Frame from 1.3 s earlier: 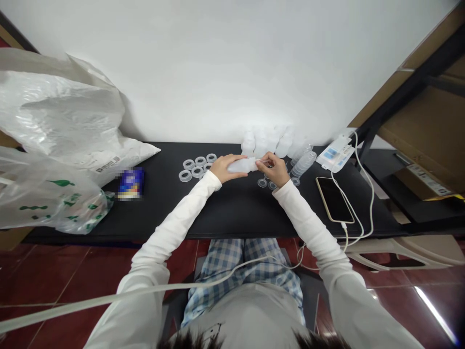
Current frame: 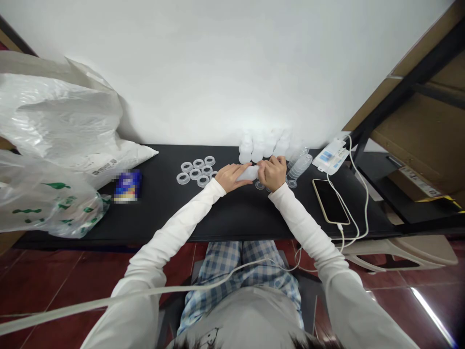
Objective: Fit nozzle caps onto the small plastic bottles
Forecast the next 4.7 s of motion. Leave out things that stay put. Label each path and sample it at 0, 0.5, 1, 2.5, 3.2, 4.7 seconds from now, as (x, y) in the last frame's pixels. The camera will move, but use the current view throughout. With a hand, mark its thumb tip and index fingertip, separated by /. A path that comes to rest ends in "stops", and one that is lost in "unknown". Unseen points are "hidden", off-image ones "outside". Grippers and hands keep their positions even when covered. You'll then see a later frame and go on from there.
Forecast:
frosted plastic bottle: (246, 174) (241, 169) (241, 170) (201, 140) (197, 145) (197, 145)
screw collar with nozzle: (259, 173) (254, 167) (253, 167) (199, 129) (195, 136) (195, 136)
clear dome cap: (307, 159) (307, 160) (274, 157) (199, 121) (193, 129) (193, 129)
translucent screw ring: hidden hidden hidden (209, 160) (211, 159) (239, 164)
left hand: (252, 183)/(250, 164) (247, 178)/(243, 161) (246, 177)/(242, 159) (209, 142)/(197, 132) (215, 161)/(209, 155) (244, 164)/(241, 160)
right hand: (258, 165)/(255, 167) (302, 156)/(310, 153) (272, 166)/(271, 149) (258, 171)/(259, 173) (259, 179)/(257, 178) (244, 162)/(249, 157)

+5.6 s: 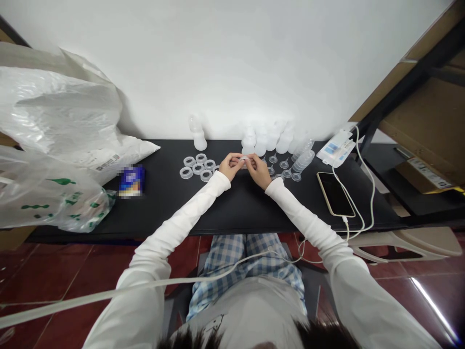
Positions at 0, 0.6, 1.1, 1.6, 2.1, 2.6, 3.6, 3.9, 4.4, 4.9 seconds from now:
frosted plastic bottle: (248, 145) (248, 145) (248, 145) (248, 145) (248, 145) (249, 146) (238, 164) (238, 165) (242, 162) (250, 165)
translucent screw ring: (243, 160) (244, 161) (244, 160) (245, 159) (246, 161) (263, 145) (259, 157) (258, 159) (260, 157) (266, 163)
clear silicone nozzle: (246, 162) (246, 164) (245, 163) (246, 160) (245, 162) (266, 145) (265, 156) stops
left hand: (246, 162)/(241, 157) (244, 164)/(241, 159) (245, 159)/(241, 159) (247, 162)/(240, 157) (247, 163)/(239, 159) (247, 155)/(240, 143) (241, 151)/(241, 164) (241, 149)/(242, 166) (246, 160)/(245, 157) (251, 170)/(253, 158)
right hand: (244, 159)/(244, 160) (243, 161)/(241, 159) (244, 159)/(242, 159) (243, 163)/(241, 155) (243, 163)/(242, 155) (261, 147)/(261, 141) (263, 162)/(260, 154) (260, 162)/(259, 154) (257, 161)/(257, 149) (268, 152)/(265, 159)

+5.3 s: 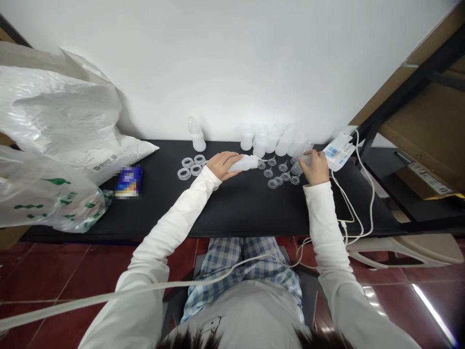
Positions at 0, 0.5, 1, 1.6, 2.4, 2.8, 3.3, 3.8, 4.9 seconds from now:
frosted plastic bottle: (241, 164) (238, 166) (240, 172) (238, 172) (217, 141) (215, 142) stops
translucent screw ring: (255, 162) (257, 161) (257, 169) (256, 168) (217, 133) (213, 133) stops
clear dome cap: (307, 159) (272, 158) (264, 169) (263, 167) (217, 126) (212, 126) stops
translucent screw ring: hidden hidden hidden hidden hidden hidden (228, 174) (243, 161) (246, 169)
clear silicone nozzle: hidden hidden hidden hidden hidden (272, 183) (256, 167) (253, 164) (248, 171)
left hand: (241, 171)/(242, 156) (243, 173)/(242, 159) (248, 174)/(247, 166) (245, 163)/(246, 165) (222, 144)/(213, 139) (216, 148)/(210, 141) (233, 186)/(234, 178) (239, 155)/(237, 160) (249, 166)/(245, 167)
right hand: (301, 155)/(306, 154) (267, 161)/(268, 151) (262, 158)/(263, 166) (254, 160)/(253, 159) (271, 185)/(268, 182) (271, 186)/(270, 183) (255, 165)/(252, 163) (254, 161)/(255, 160) (247, 166)/(250, 167)

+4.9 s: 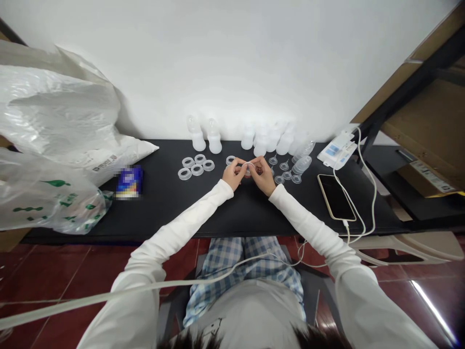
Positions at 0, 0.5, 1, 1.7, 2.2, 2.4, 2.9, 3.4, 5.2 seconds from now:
frosted plastic bottle: (248, 139) (248, 139) (248, 139) (248, 139) (248, 139) (248, 139) (249, 136) (247, 157) (250, 167)
translucent screw ring: (246, 168) (247, 168) (247, 168) (248, 168) (247, 164) (251, 166) (278, 152) (264, 154) (263, 165)
clear silicone nozzle: (248, 170) (248, 169) (248, 169) (249, 169) (250, 158) (253, 164) (282, 152) (271, 154) (270, 164)
left hand: (250, 165)/(246, 166) (251, 170)/(241, 168) (249, 169)/(240, 167) (250, 169)/(241, 168) (248, 165)/(242, 163) (251, 167)/(246, 163) (255, 139)/(245, 130) (249, 163)/(248, 147) (252, 174)/(254, 159)
right hand: (248, 165)/(251, 166) (248, 165)/(248, 164) (247, 166)/(248, 165) (247, 166)/(249, 164) (253, 164)/(252, 156) (254, 160)/(250, 160) (272, 148)/(275, 146) (267, 153)/(267, 146) (277, 154)/(272, 159)

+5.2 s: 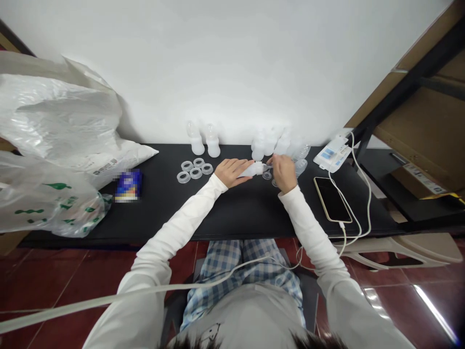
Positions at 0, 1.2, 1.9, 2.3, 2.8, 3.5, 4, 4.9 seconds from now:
frosted plastic bottle: (248, 170) (240, 175) (235, 162) (231, 156) (233, 142) (223, 144) stops
translucent screw ring: (260, 168) (256, 166) (249, 157) (243, 149) (233, 132) (222, 135) stops
clear dome cap: (301, 165) (267, 161) (257, 153) (250, 145) (234, 125) (221, 128) stops
translucent screw ring: hidden hidden (230, 174) (230, 174) (230, 174) (230, 173) (235, 167) (232, 160)
left hand: (250, 177)/(251, 162) (245, 167)/(252, 169) (244, 165)/(244, 153) (241, 163)/(233, 146) (232, 162)/(228, 156) (238, 172)/(230, 164) (235, 161)/(233, 162) (225, 153)/(229, 159)
right hand: (274, 157)/(269, 162) (258, 159)/(257, 158) (249, 146)/(248, 150) (239, 146)/(245, 141) (227, 135)/(237, 122) (249, 146)/(249, 148) (257, 169)/(258, 169) (254, 167)/(255, 162)

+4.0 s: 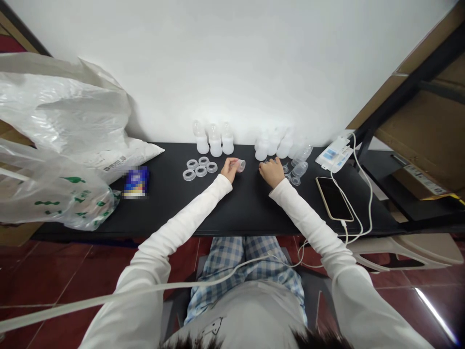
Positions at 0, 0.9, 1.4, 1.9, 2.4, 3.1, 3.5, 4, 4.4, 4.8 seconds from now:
translucent screw ring: (240, 166) (237, 159) (240, 161) (244, 165) (244, 166) (242, 166) (244, 166) (244, 167) (245, 166) (258, 160)
clear silicone nozzle: (262, 167) (259, 164) (248, 162) (246, 166) (245, 169) (243, 168) (244, 169) (244, 168) (245, 167) (260, 156)
left hand: (239, 160)/(237, 161) (230, 153)/(234, 158) (235, 156)/(235, 159) (245, 164)/(243, 163) (247, 165)/(241, 166) (246, 165)/(241, 165) (246, 165)/(241, 166) (246, 169)/(240, 165) (247, 168)/(240, 164) (256, 165)/(250, 159)
right hand: (260, 168)/(261, 169) (257, 167)/(259, 162) (247, 161)/(245, 158) (245, 164)/(248, 162) (244, 165)/(243, 165) (244, 166)/(243, 163) (244, 165)/(243, 165) (242, 168)/(244, 164) (244, 166)/(244, 163) (261, 157)/(260, 154)

